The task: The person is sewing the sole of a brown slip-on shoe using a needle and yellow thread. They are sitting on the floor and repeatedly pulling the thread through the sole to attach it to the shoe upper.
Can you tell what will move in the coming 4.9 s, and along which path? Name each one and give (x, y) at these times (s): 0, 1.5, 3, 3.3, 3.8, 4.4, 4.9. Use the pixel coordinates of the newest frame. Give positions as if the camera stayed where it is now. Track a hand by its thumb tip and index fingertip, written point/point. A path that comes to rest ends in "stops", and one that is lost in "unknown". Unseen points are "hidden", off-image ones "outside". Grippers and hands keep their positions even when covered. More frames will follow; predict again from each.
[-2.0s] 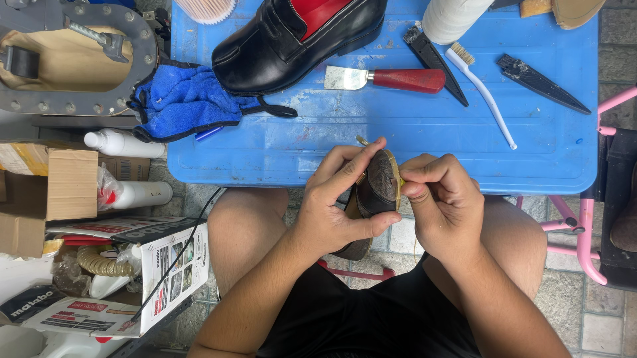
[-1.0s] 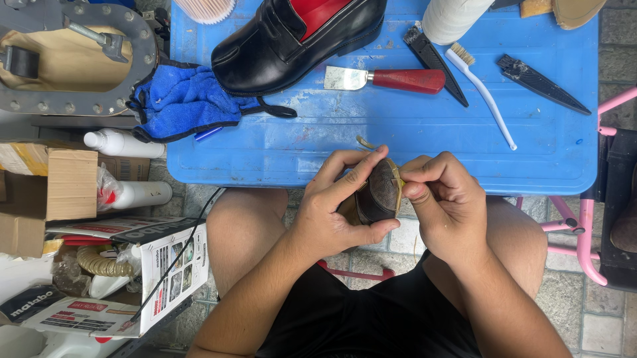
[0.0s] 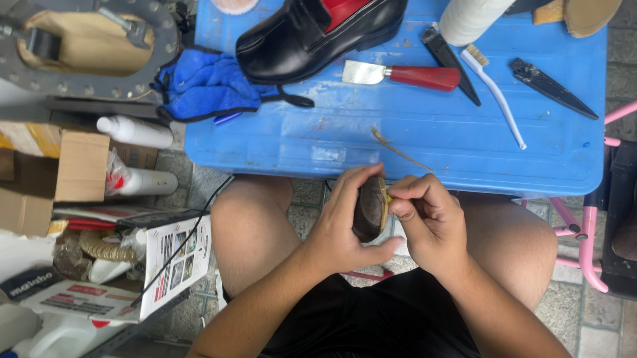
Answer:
brown patterned slip-on shoe: (369, 209) (371, 227) (353, 245) (338, 233) (330, 229) stops
small yellow-wrapped blade: (389, 199) (389, 218) (378, 276) (375, 279) (374, 276) (378, 281) (381, 291)
left hand: (399, 240)/(376, 165) (387, 234)/(374, 188) (354, 240)/(346, 243) (352, 246)/(338, 251) (353, 250)/(336, 256) (356, 259)/(339, 266) (346, 255)/(333, 259)
right hand: (394, 200)/(397, 197) (393, 218)/(393, 212) (381, 273)/(383, 272) (376, 275)/(380, 272) (377, 272)/(378, 271) (378, 278)/(380, 275) (411, 273)/(409, 264)

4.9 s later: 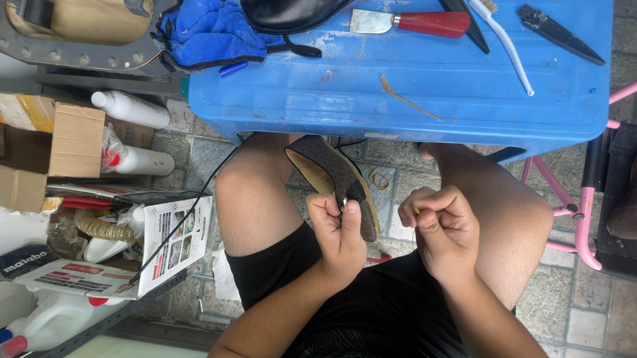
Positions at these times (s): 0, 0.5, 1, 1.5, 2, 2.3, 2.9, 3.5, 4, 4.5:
brown patterned slip-on shoe: (336, 179) (324, 186) (317, 182) (315, 181) (314, 180) (312, 180) (315, 178) stops
left hand: (355, 208)/(341, 213) (366, 232)/(343, 235) (362, 221)/(339, 228) (363, 220)/(340, 230) (366, 224)/(345, 234) (367, 227)/(346, 237) (368, 231)/(347, 238) (369, 229)/(350, 238) (370, 232)/(350, 241) (365, 227)/(346, 237)
right hand: (422, 217)/(420, 210) (401, 251)/(402, 239) (397, 245)/(397, 236) (393, 236)/(395, 231) stops

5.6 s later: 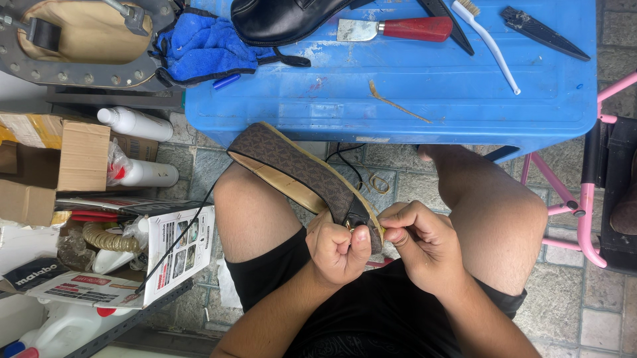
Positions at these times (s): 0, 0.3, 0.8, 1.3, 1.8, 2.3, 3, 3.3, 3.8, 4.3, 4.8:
brown patterned slip-on shoe: (307, 177) (307, 177) (307, 177) (326, 179) (305, 97) (316, 101) (364, 75) (372, 72) stops
small yellow-wrapped blade: (383, 231) (383, 232) (384, 232) (396, 217) (419, 151) (405, 111) (421, 143) (413, 151) (411, 153) (414, 150) (414, 148)
left hand: (367, 231)/(346, 243) (368, 232)/(347, 245) (370, 234)/(348, 247) (377, 252)/(348, 246) (357, 184)/(335, 169) (353, 151)/(326, 134) (385, 117)/(373, 132) (391, 115)/(384, 130) (396, 114)/(389, 128) stops
right hand: (385, 230)/(387, 227) (385, 230)/(386, 228) (385, 229)/(386, 227) (409, 222)/(403, 216) (411, 162)/(425, 147) (398, 117)/(402, 116) (410, 151)/(421, 138) (407, 158)/(410, 148) (412, 158)/(412, 149) (415, 149)/(417, 149) (416, 146)/(417, 147)

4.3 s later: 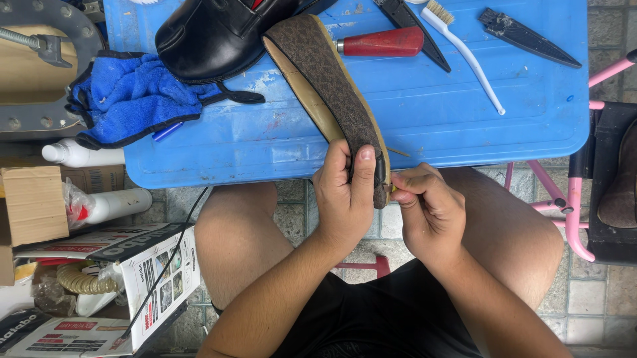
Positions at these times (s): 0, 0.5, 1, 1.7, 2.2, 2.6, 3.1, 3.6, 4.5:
small yellow-wrapped blade: (392, 187) (392, 183) (394, 188) (392, 183) (392, 180) (391, 176) (392, 173) (391, 169) (390, 163)
right hand: (392, 185)/(395, 185) (394, 181)/(395, 181) (393, 188)/(396, 184) (394, 180)/(395, 180) (392, 177)/(393, 178) (390, 172)/(393, 174) (391, 169)/(392, 170) (390, 167)/(393, 167) (390, 160)/(391, 162)

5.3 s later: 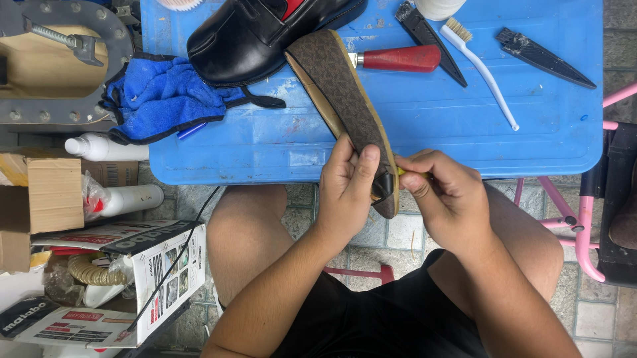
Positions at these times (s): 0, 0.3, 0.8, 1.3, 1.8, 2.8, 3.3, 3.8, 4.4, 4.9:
brown patterned slip-on shoe: (348, 114) (343, 135) (343, 137) (361, 144) (373, 156) (346, 142) (344, 142) (350, 147) (335, 144) (337, 144)
small yellow-wrapped blade: (400, 171) (400, 197) (396, 192) (405, 165) (420, 171) (422, 185) (416, 184) (418, 173) (395, 186) (395, 193)
left hand: (374, 153)/(379, 157) (374, 174)/(380, 184) (371, 173)/(375, 187) (393, 198)/(401, 195) (389, 200)/(384, 188) (319, 146)/(344, 128) (296, 148)/(340, 132) (315, 162)/(350, 147) (367, 163)/(367, 154) (366, 171)/(369, 157)
right hand: (401, 177)/(398, 167) (401, 200)/(397, 190) (397, 190)/(394, 189) (410, 169)/(407, 166) (410, 184)/(410, 163) (390, 193)/(418, 199) (386, 220)/(407, 191) (397, 188)/(407, 187) (405, 193)/(402, 183) (398, 199)/(399, 197)

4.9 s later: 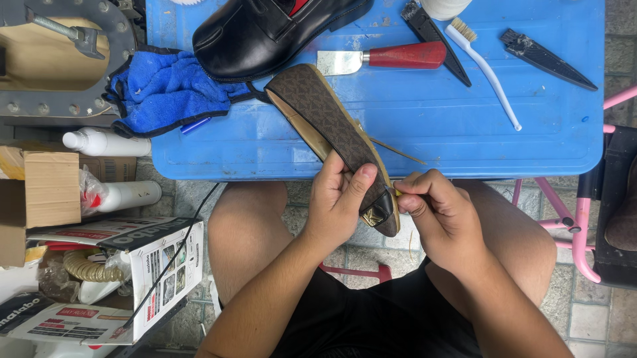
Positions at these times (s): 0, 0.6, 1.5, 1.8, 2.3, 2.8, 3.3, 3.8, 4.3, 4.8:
brown patterned slip-on shoe: (339, 142) (339, 147) (337, 149) (337, 150) (337, 151) (336, 151) (335, 152) (334, 152) (335, 155) (335, 160)
small yellow-wrapped blade: (397, 193) (396, 195) (390, 187) (389, 185) (388, 183) (385, 177) (382, 172) (379, 166) (376, 164) (375, 195)
left hand: (368, 170)/(372, 156) (369, 176)/(372, 160) (366, 176)/(371, 164) (364, 177)/(370, 164) (365, 178)/(370, 167) (365, 179)/(371, 168) (364, 178)/(370, 166) (364, 178)/(371, 166) (353, 171)/(363, 164) (351, 174)/(358, 180)
right hand: (400, 198)/(400, 196) (397, 195)/(400, 197) (393, 187)/(393, 189) (391, 184)/(392, 187) (392, 183)/(388, 185) (388, 176)/(384, 178) (386, 172)/(383, 174) (383, 165)/(381, 169) (381, 165)/(378, 167) (378, 194)/(378, 196)

